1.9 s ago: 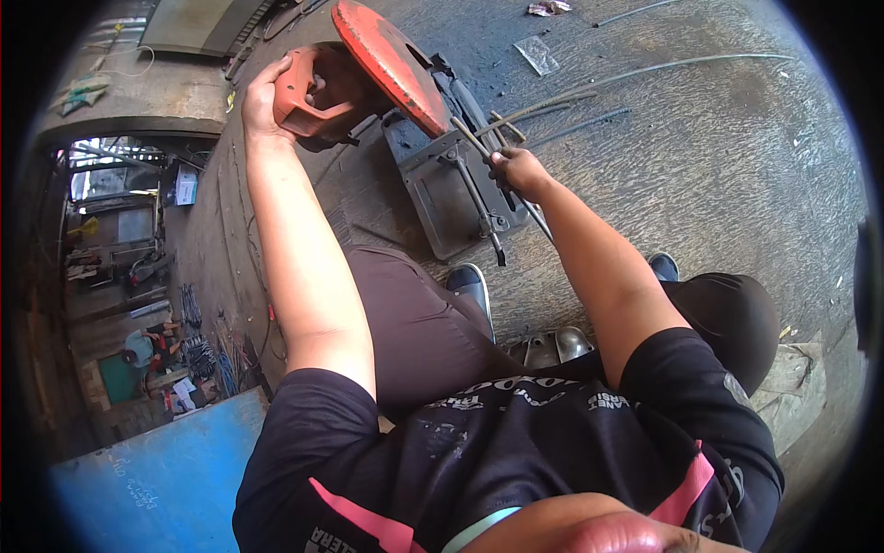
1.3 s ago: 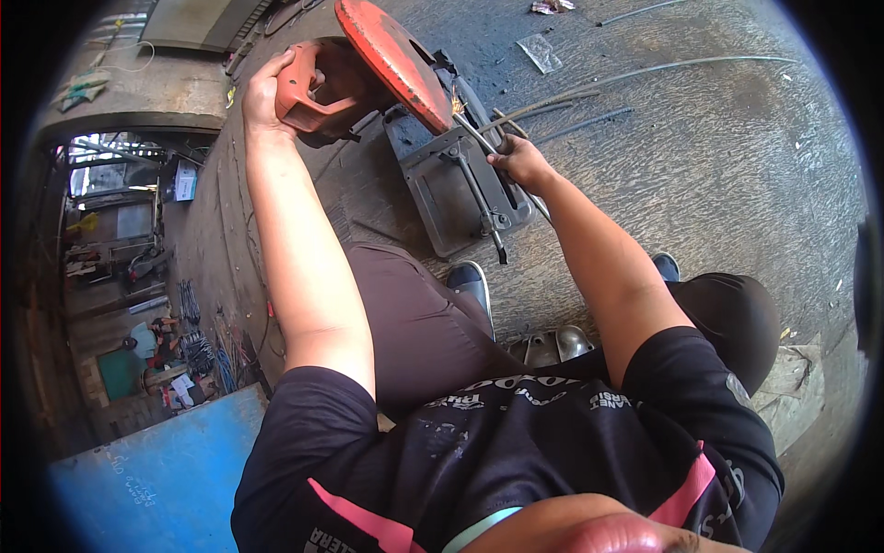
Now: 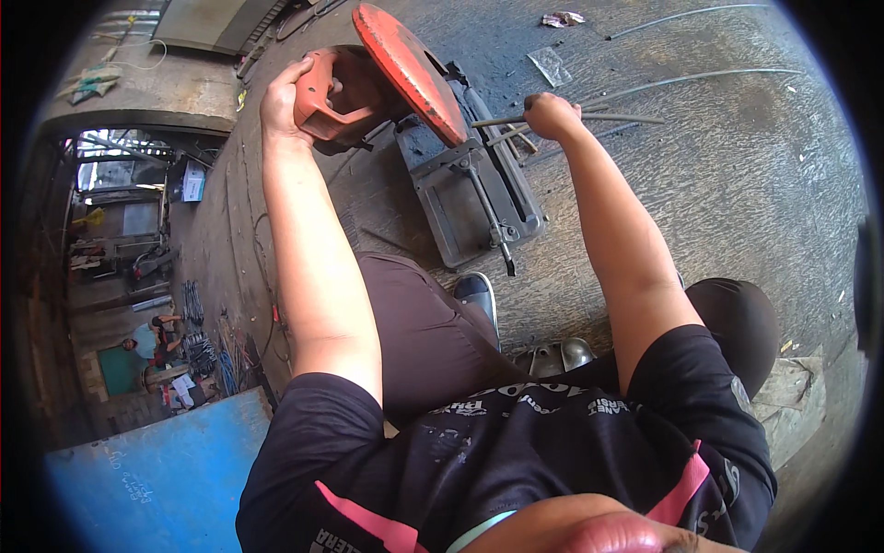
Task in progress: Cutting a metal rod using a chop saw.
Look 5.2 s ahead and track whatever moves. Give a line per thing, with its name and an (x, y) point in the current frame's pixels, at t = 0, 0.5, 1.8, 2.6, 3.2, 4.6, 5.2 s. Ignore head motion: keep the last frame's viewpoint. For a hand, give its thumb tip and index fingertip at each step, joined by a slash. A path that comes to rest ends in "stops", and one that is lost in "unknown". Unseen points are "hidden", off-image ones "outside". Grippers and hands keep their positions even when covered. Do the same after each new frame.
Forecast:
short metal rod: (566, 116) (559, 117) (558, 116) (521, 196) (513, 208) (517, 185) (520, 195)
right hand: (532, 117)/(528, 113) (526, 117)/(519, 113) (525, 117)/(517, 114) (501, 162)/(496, 175) (491, 169)/(493, 179) (493, 169)/(505, 168) (494, 164)/(498, 174)

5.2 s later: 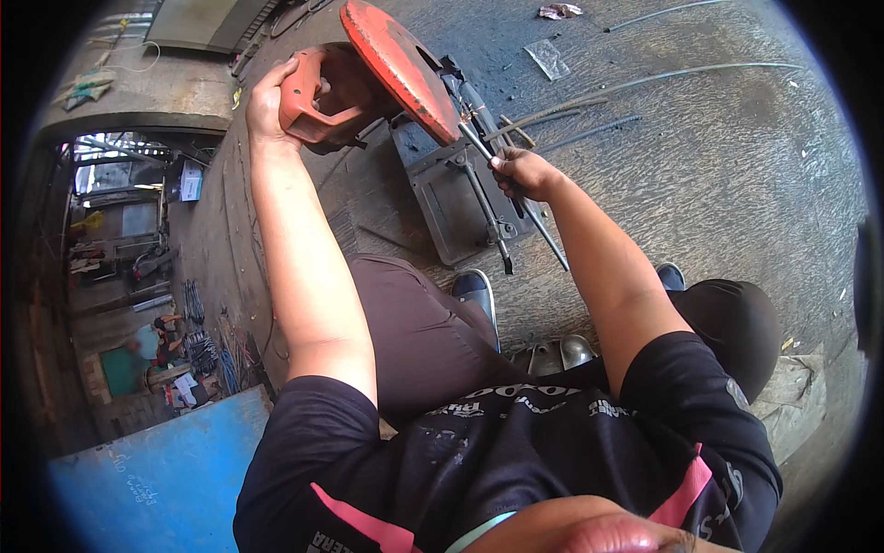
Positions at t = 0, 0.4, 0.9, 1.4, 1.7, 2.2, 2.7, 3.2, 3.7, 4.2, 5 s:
short metal rod: (517, 192) (511, 180) (514, 190) (514, 192) (515, 191) (515, 189) (513, 197) (545, 76) (540, 86) stops
right hand: (490, 161)/(494, 170) (487, 161)/(497, 161) (487, 164)/(497, 165) (489, 161)/(488, 170) (489, 158)/(487, 170) (486, 159)/(497, 165) (486, 161)/(491, 174) (514, 89)/(518, 83) (501, 101)/(499, 96) stops

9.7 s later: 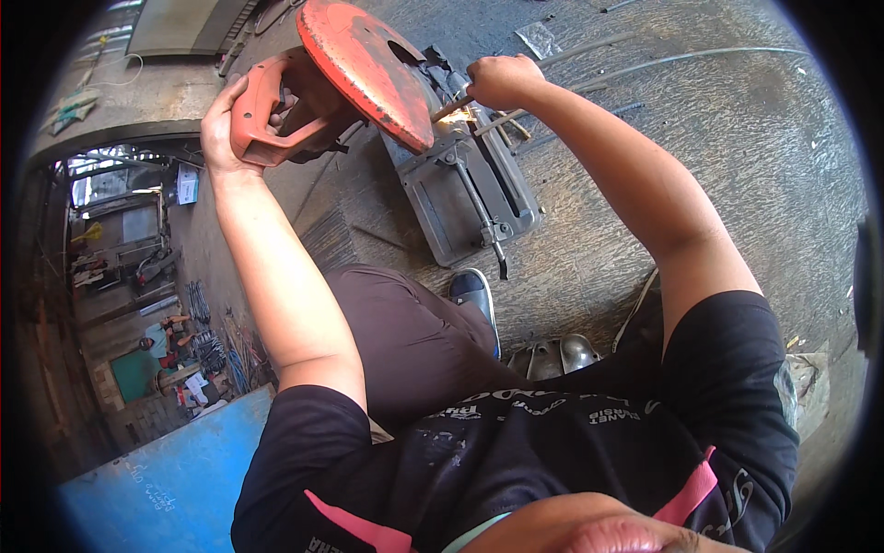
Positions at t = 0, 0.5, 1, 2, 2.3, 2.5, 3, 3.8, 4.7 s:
short metal rod: (526, 69) (527, 67) (526, 70) (522, 67) (522, 66) (523, 67) (525, 68) (526, 69) (467, 68)
orange chop saw head with handle: (338, 88) (339, 88) (337, 91) (339, 93) (340, 91) (340, 91) (341, 90) (342, 88) (306, 100)
left hand: (238, 83)/(266, 69) (241, 83)/(271, 70) (237, 85)/(267, 72) (239, 86)/(269, 74) (236, 84)/(265, 72) (240, 85)/(269, 75) (240, 84)/(268, 73) (241, 82)/(272, 68) (191, 83)/(216, 64)
right hand: (481, 91)/(479, 86) (481, 89)/(477, 83) (484, 92)/(480, 86) (480, 88)/(482, 82) (480, 90)/(484, 83) (478, 88)/(482, 81) (481, 88)/(483, 83) (480, 92)/(484, 85) outside/(410, 38)

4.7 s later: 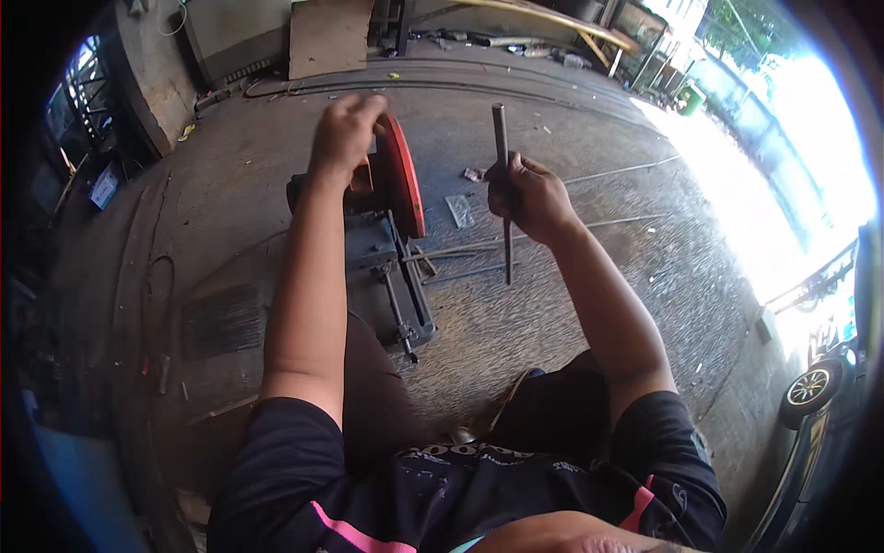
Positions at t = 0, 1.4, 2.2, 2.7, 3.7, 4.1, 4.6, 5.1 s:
short metal rod: (504, 194) (453, 222) (592, 177) (566, 153) (486, 205) (470, 256) (430, 285) (422, 285)
left hand: (377, 103)/(375, 106) (477, 127)/(503, 124) (313, 85)/(401, 58) (492, 147)/(505, 131) (479, 158)/(491, 150) (344, 115)/(341, 123) (346, 129)/(351, 133) (343, 130)/(352, 137)
right hand: (511, 155)/(489, 174) (454, 271)/(451, 257) (618, 169)/(606, 157) (610, 170)/(597, 152) (494, 207)/(475, 214) (462, 242)/(463, 249) (424, 281)/(425, 277) (417, 282)/(421, 276)

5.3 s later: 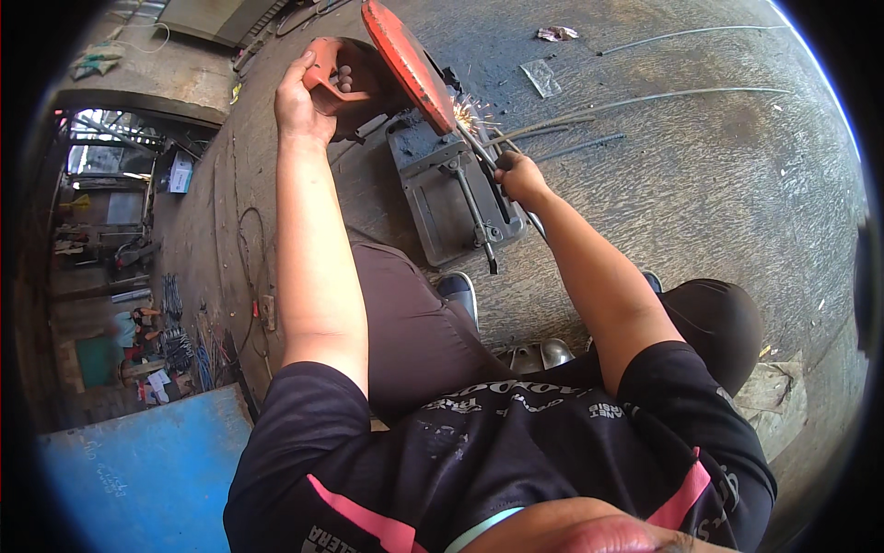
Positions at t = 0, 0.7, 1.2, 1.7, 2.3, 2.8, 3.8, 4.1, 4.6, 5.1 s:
short metal rod: (503, 180) (508, 184) (503, 170) (502, 182) (511, 198) (508, 200) (505, 196) (496, 178) (509, 197) (500, 201)
right hand: (495, 175)/(497, 169) (498, 168)/(493, 171) (496, 166)/(500, 161) (486, 166)/(491, 169) (488, 166)/(488, 174) (486, 166)/(485, 176) (485, 166)/(485, 172) (482, 164)/(487, 163) (482, 162)/(485, 167) (484, 165)/(480, 174)

